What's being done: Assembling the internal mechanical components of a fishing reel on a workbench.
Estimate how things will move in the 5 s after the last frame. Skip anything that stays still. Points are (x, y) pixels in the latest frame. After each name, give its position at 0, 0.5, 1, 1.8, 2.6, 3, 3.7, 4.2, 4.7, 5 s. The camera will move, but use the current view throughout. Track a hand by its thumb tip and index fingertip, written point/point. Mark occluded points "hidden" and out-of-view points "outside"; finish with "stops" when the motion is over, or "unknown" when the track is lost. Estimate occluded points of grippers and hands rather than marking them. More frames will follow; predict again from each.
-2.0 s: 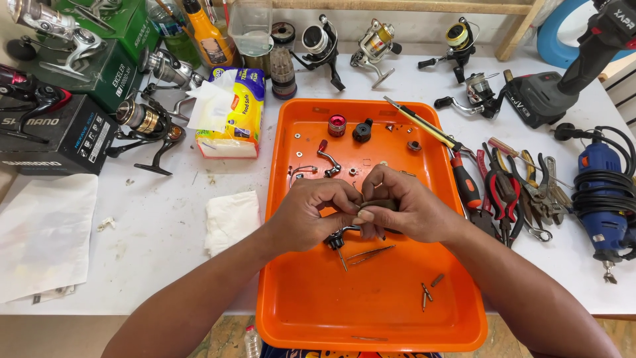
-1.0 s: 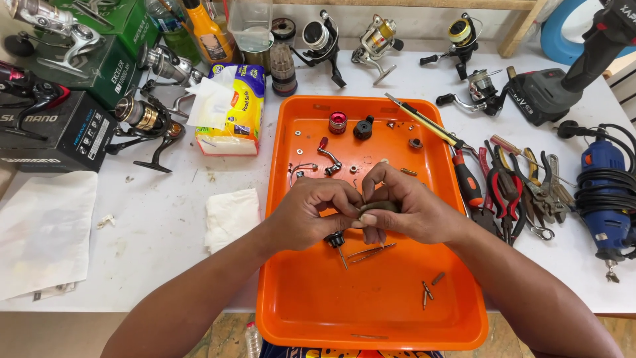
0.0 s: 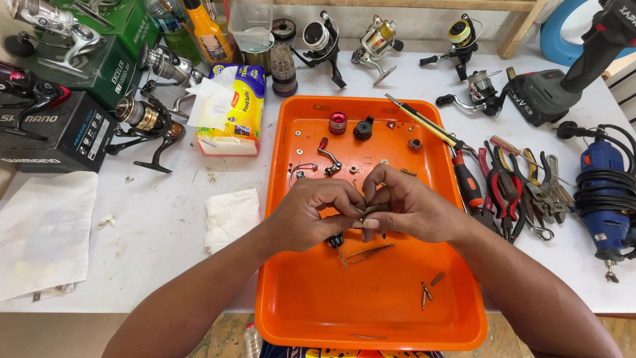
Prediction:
right hand: (368, 226)/(366, 201) (364, 226)/(363, 200) (369, 226)/(366, 200) (365, 224)/(364, 204) (371, 219)/(372, 212) (365, 223)/(369, 213) (369, 220)/(366, 206) (374, 222)/(368, 215) stops

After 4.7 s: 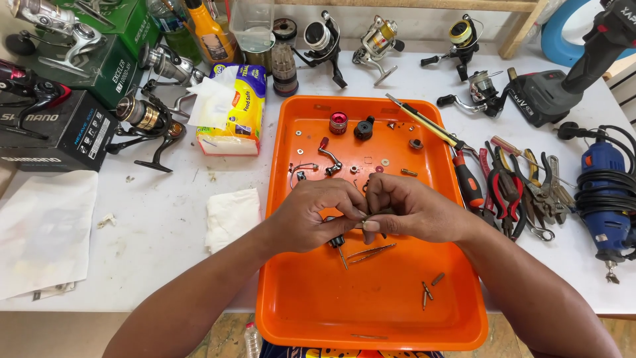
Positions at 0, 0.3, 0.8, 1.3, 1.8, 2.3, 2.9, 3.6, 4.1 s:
tiny metal reel part: (362, 222) (364, 225) (367, 232) stops
left hand: (364, 222)/(358, 222) (366, 223)/(359, 223) (367, 228)/(360, 231) (369, 232)/(361, 233) (368, 234)/(359, 235) stops
right hand: (368, 228)/(367, 216) (367, 233)/(369, 219) (368, 237)/(377, 224) (371, 241)/(381, 226) stops

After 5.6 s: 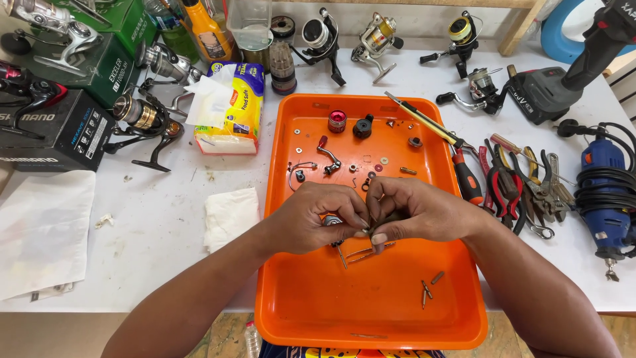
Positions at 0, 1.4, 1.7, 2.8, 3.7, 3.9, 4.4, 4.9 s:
left hand: (365, 235)/(360, 228) (364, 237)/(358, 237) (365, 238)/(357, 238) (364, 243)/(362, 236) (365, 223)/(362, 218) (365, 213)/(357, 222) (364, 216)/(356, 228) (369, 224)/(360, 236)
right hand: (374, 240)/(371, 222) (369, 244)/(374, 224) (369, 245)/(374, 225) (375, 244)/(373, 229) (371, 227)/(369, 219) (369, 225)/(366, 215) (372, 225)/(370, 220) (371, 236)/(371, 230)

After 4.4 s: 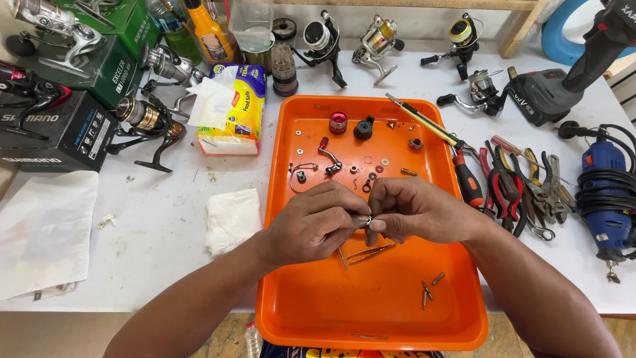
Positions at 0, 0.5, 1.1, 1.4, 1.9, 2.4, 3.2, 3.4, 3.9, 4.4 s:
tiny metal reel part: (367, 221) (370, 228) (370, 229) (369, 229) (368, 234) (367, 231) (367, 225) (364, 227) (365, 232) (364, 232)
left hand: (364, 217)/(356, 229) (369, 225)/(360, 237) (371, 225)/(360, 238) (369, 225)/(359, 236) (371, 229)/(359, 239) (368, 227)/(358, 236) stops
right hand: (372, 226)/(370, 221) (371, 237)/(372, 231) (371, 239)/(374, 235) (371, 237)/(373, 235) (369, 244)/(371, 241) (367, 239)/(372, 239) (372, 227)/(374, 231) (371, 226)/(378, 227) (368, 238)/(377, 241) (364, 238)/(377, 242)

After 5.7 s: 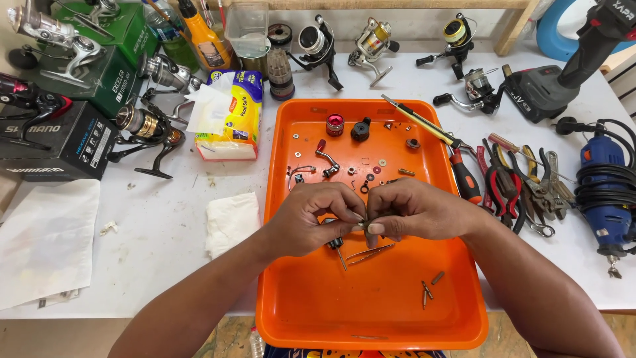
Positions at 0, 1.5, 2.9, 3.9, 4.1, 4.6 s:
small dark olive abrasive pad: (384, 214) (386, 224) stops
tiny metal reel part: (364, 224) (366, 240) stops
left hand: (360, 226)/(354, 223) (367, 238)/(357, 239) stops
right hand: (373, 230)/(371, 232) (365, 249)/(381, 248) stops

